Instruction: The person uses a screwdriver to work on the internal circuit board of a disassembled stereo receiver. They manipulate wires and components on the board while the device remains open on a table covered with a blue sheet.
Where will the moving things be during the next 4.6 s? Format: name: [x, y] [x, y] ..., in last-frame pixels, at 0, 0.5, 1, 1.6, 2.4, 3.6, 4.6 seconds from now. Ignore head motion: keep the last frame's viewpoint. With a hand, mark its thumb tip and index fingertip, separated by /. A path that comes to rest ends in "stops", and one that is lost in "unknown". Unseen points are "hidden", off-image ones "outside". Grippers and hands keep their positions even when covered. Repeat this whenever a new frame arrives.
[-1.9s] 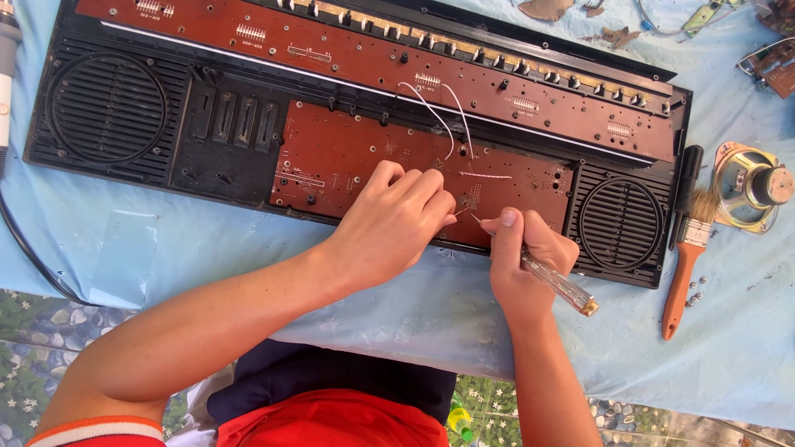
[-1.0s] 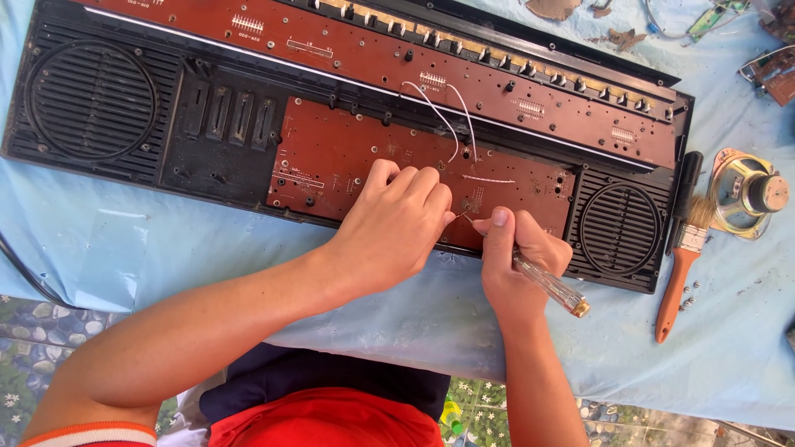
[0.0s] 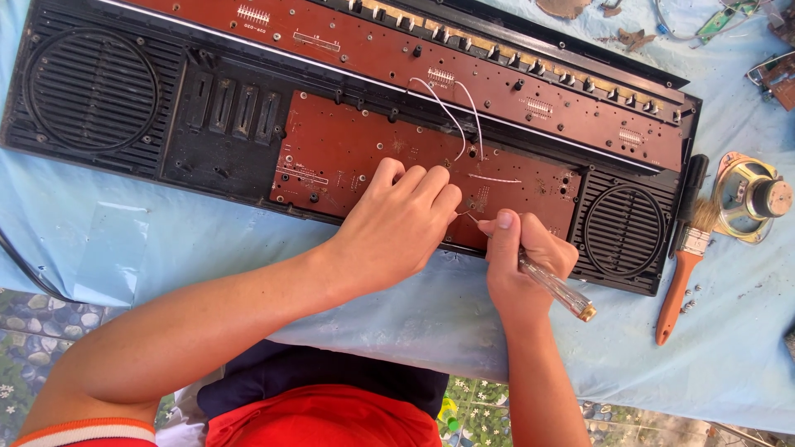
clear-handled tester screwdriver: [547, 279] [553, 279] [542, 285] [539, 279] [533, 275] [511, 288] [519, 286]
right hand: [506, 210]/[484, 236] [512, 212]/[483, 233] [507, 212]/[481, 237] [500, 208]/[478, 234] [494, 204]/[492, 250] [484, 211]/[489, 261] [491, 211]/[482, 250]

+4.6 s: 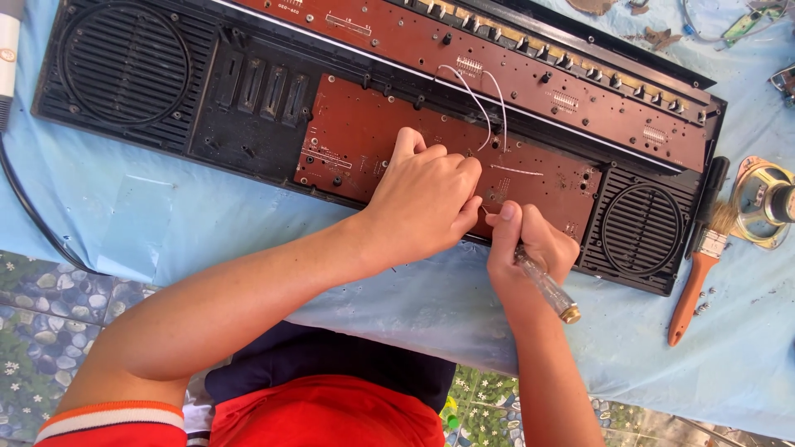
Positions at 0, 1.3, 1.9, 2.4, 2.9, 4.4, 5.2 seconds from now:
clear-handled tester screwdriver: [539, 277] [559, 269] [549, 267] [546, 268] [544, 260] [549, 249] [542, 243]
left hand: [472, 201]/[457, 200] [472, 200]/[456, 203] [472, 199]/[456, 200] [472, 201]/[457, 200] [463, 204]/[460, 202] [494, 181]/[482, 220] [512, 161]/[498, 193]
right hand: [515, 201]/[502, 240] [530, 201]/[502, 231] [520, 196]/[501, 228] [516, 192]/[505, 234] [517, 189]/[504, 229] [521, 183]/[500, 223] [524, 182]/[518, 233]

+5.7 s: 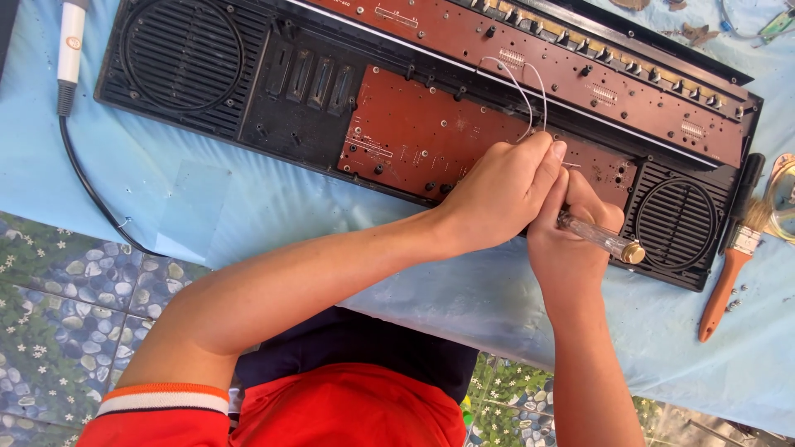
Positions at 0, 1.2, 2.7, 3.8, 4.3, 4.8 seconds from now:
clear-handled tester screwdriver: [584, 230] [650, 238] [572, 270] [586, 278] [576, 285] [609, 289]
left hand: [558, 147]/[539, 181] [556, 139]/[537, 180] [567, 210]/[581, 154] [558, 208]/[544, 217] [548, 219]/[547, 226] [534, 217]/[537, 224]
right hand: [563, 171]/[561, 222] [643, 184]/[580, 185] [555, 216]/[555, 220] [558, 225]/[563, 228] [555, 233]/[559, 240] [590, 235]/[594, 242]

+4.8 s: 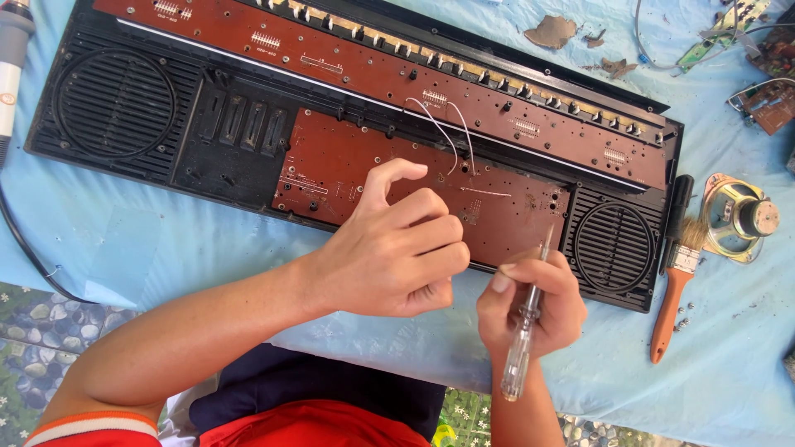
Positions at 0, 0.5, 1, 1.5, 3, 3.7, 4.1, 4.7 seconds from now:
clear-handled tester screwdriver: [527, 320] [541, 329] [547, 309] [684, 238] [533, 268] [553, 273] [496, 261] [599, 244]
thin brown wire: [482, 266] [476, 265] [464, 247] [434, 262] [475, 190] [470, 208] [417, 262] [485, 220]
left hand: [441, 253]/[444, 260] [466, 246]/[461, 251] [457, 241]/[451, 246] [445, 233]/[442, 227] [370, 165]/[421, 156] [427, 224]/[451, 214] [432, 208]/[437, 210] [446, 242]/[452, 247]
right hand: [506, 266]/[512, 273] [529, 273]/[523, 274] [536, 245]/[537, 245] [673, 146]/[690, 152] [521, 213]/[519, 213] [556, 217]/[532, 201] [450, 208]/[452, 205] [615, 174]/[604, 177]

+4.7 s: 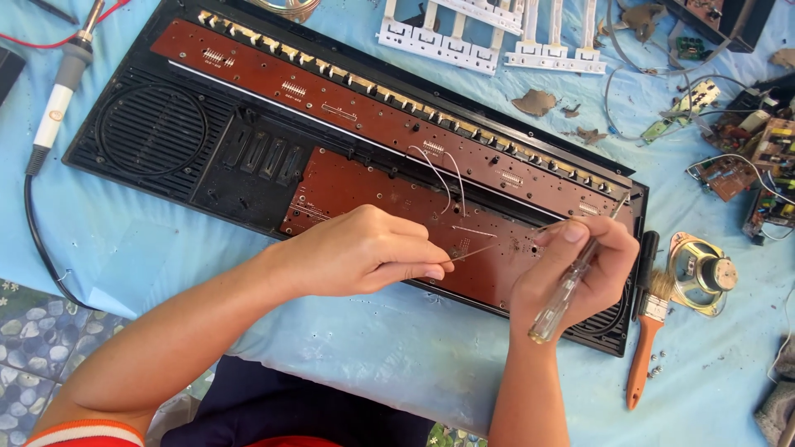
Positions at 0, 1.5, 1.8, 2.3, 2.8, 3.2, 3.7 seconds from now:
clear-handled tester screwdriver: [571, 279] [595, 280] [595, 298] [519, 303] [522, 306] [503, 310] [545, 307]
thin brown wire: [475, 252] [485, 223] [494, 210] [449, 199] [398, 230] [457, 260] [451, 268]
left hand: [440, 268]/[445, 273] [432, 231]/[416, 236] [413, 191]/[394, 193] [383, 158]/[433, 125] [364, 165]/[378, 148] [447, 259]/[445, 261] [437, 264]/[428, 270]
right hand: [583, 220]/[575, 223] [617, 226]/[610, 232] [619, 240]/[615, 241] [512, 236]/[506, 249] [508, 248]/[504, 254] [467, 255]/[466, 260] [576, 303]/[522, 232]

